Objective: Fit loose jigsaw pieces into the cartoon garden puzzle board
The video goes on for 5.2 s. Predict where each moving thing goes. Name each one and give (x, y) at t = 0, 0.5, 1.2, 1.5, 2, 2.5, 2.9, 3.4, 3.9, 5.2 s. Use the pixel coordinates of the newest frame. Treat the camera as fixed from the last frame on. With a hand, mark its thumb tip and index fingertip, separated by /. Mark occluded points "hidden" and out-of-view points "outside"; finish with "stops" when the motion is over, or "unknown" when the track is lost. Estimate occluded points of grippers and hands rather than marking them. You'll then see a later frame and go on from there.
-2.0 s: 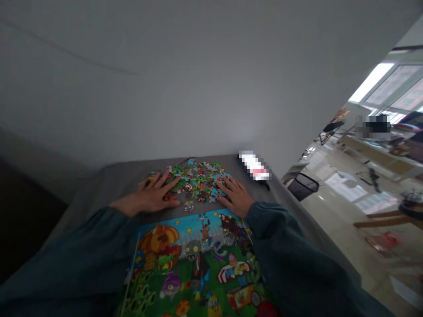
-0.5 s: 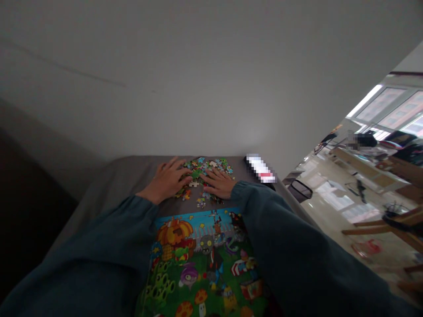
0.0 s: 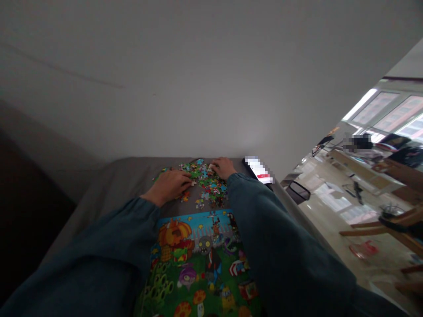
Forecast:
pile of loose colorful jigsaw pieces: (198, 180) (201, 180) (201, 180) (202, 180) (205, 181) (203, 181) (190, 183) stops
left hand: (192, 183)/(192, 186) (196, 179)/(195, 181) (185, 175)/(187, 173) (185, 176)/(187, 173) (186, 176)/(187, 173) (181, 167)/(183, 169) (136, 152)/(156, 156) (135, 153)/(156, 157) (140, 152)/(161, 160) (145, 153)/(161, 156)
right hand: (211, 166)/(210, 165) (217, 167)/(214, 165) (227, 181)/(223, 175) (226, 178)/(223, 177) (231, 173)/(229, 175) (227, 186)/(224, 173) (204, 182)/(204, 165) (167, 185)/(168, 169) (182, 197)/(176, 181) (168, 193)/(166, 178)

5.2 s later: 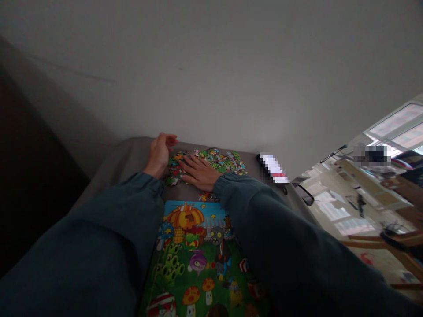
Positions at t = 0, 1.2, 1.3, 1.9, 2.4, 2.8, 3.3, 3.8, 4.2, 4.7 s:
left hand: (162, 132)/(176, 137) (199, 159)/(202, 154) (199, 164)/(200, 156) (197, 164)/(196, 154) (197, 163)/(196, 155) (197, 163)/(196, 155) (196, 163)/(196, 156) (196, 163)/(196, 156) (197, 164)/(197, 157) (197, 161)/(195, 152)
right hand: (180, 176)/(178, 161) (198, 163)/(199, 151) (199, 165)/(201, 152) (206, 167)/(206, 156) (225, 165)/(225, 155) (234, 167)/(233, 158) (226, 169)/(229, 158) (228, 165)/(228, 155) (232, 172)/(231, 161) (223, 171)/(221, 158)

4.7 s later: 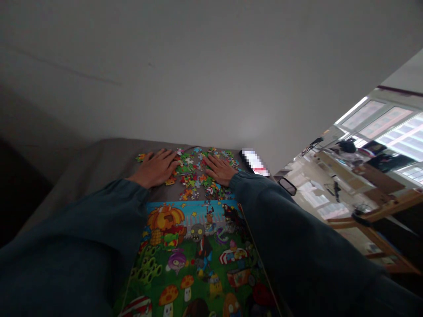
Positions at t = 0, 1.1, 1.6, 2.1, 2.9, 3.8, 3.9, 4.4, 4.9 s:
pile of loose colorful jigsaw pieces: (192, 171) (199, 169) (204, 171) (206, 168) (207, 168) (206, 168) (206, 167) stops
left hand: (177, 161)/(176, 153) (202, 189)/(204, 175) (204, 195)/(206, 178) (214, 192)/(212, 175) (233, 186)/(229, 172) (224, 188)/(219, 174) (222, 183)/(216, 170) (233, 176)/(230, 165) (225, 172)/(221, 161)
right hand: (205, 170)/(203, 157) (225, 189)/(221, 176) (230, 185)/(226, 172) (229, 187)/(226, 173) (233, 185)/(232, 171) (227, 182)/(228, 169) (226, 184)/(226, 170) (233, 188)/(234, 174) (236, 189)/(240, 176)

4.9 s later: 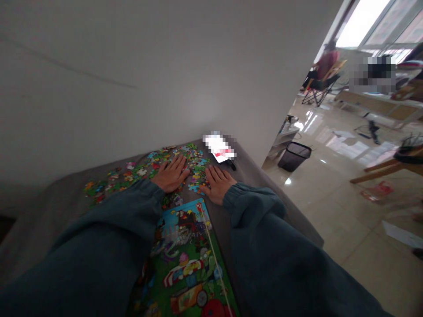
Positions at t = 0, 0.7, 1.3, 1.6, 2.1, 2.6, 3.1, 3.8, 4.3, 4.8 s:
left hand: (188, 171)/(185, 159) (179, 157)/(174, 146) (175, 164)/(172, 153) (162, 175)/(159, 163) (177, 170)/(173, 157) (175, 162)/(172, 153) (206, 155)/(203, 149) (204, 155)/(202, 148) (205, 166)/(206, 159) (193, 158)/(198, 149)
right hand: (200, 187)/(206, 169) (194, 188)/(196, 170) (189, 193)/(192, 175) stops

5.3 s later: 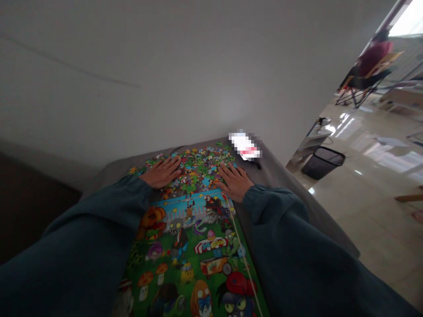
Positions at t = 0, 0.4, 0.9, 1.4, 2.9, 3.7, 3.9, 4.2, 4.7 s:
pile of loose colorful jigsaw pieces: (188, 171) (189, 169) (190, 170) (189, 170) (179, 173) stops
left hand: (179, 172)/(180, 161) (210, 167)/(208, 154) (199, 170)/(199, 158) (168, 186)/(169, 171) (156, 199)/(155, 183) (144, 193)/(143, 180) (142, 194)/(139, 182) (147, 195)/(147, 180) (140, 196)/(136, 186)
right hand: (216, 183)/(217, 169) (213, 187)/(209, 173) (211, 189)/(208, 174) (205, 199)/(200, 181) (170, 197)/(172, 176) (138, 188)/(142, 172) (158, 172)/(165, 157) (155, 179)/(163, 164) (146, 180)/(148, 165)

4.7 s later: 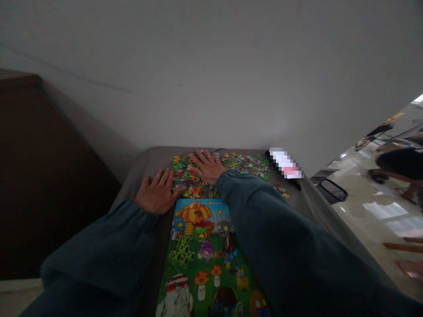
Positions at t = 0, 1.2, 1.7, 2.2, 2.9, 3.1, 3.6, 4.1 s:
left hand: (184, 185)/(174, 173) (205, 207)/(205, 186) (203, 211)/(208, 189) (203, 201)/(207, 182) (233, 285)/(247, 255) (238, 288)/(252, 258) (239, 282)/(253, 256) (245, 276)/(255, 265)
right hand: (189, 170)/(190, 156) (255, 202)/(249, 199) (261, 194)/(253, 182) (260, 187)/(252, 176) (243, 195)/(234, 187) (240, 194)/(231, 185) (241, 193)/(231, 186) (260, 191)/(245, 185)

